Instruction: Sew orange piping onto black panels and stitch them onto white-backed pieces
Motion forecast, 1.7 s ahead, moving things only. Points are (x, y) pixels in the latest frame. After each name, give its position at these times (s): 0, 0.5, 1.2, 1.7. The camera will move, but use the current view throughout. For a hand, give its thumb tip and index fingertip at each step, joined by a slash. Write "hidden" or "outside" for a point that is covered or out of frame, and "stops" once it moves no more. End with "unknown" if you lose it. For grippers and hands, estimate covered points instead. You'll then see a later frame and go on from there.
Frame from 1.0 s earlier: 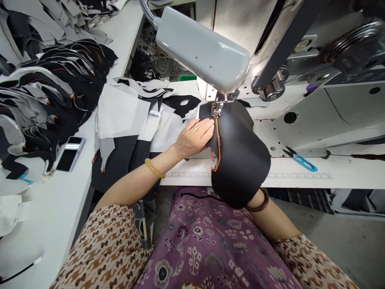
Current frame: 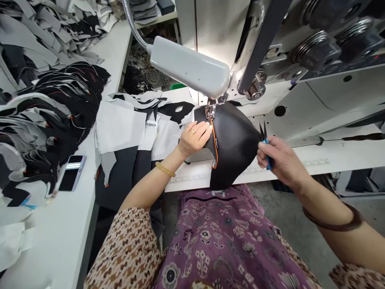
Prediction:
blue thread snips: (266, 149) (234, 145) (223, 140) (219, 136)
right hand: (258, 142)/(266, 146) (229, 133)/(229, 144) (217, 129)/(218, 138) (213, 129)/(215, 135)

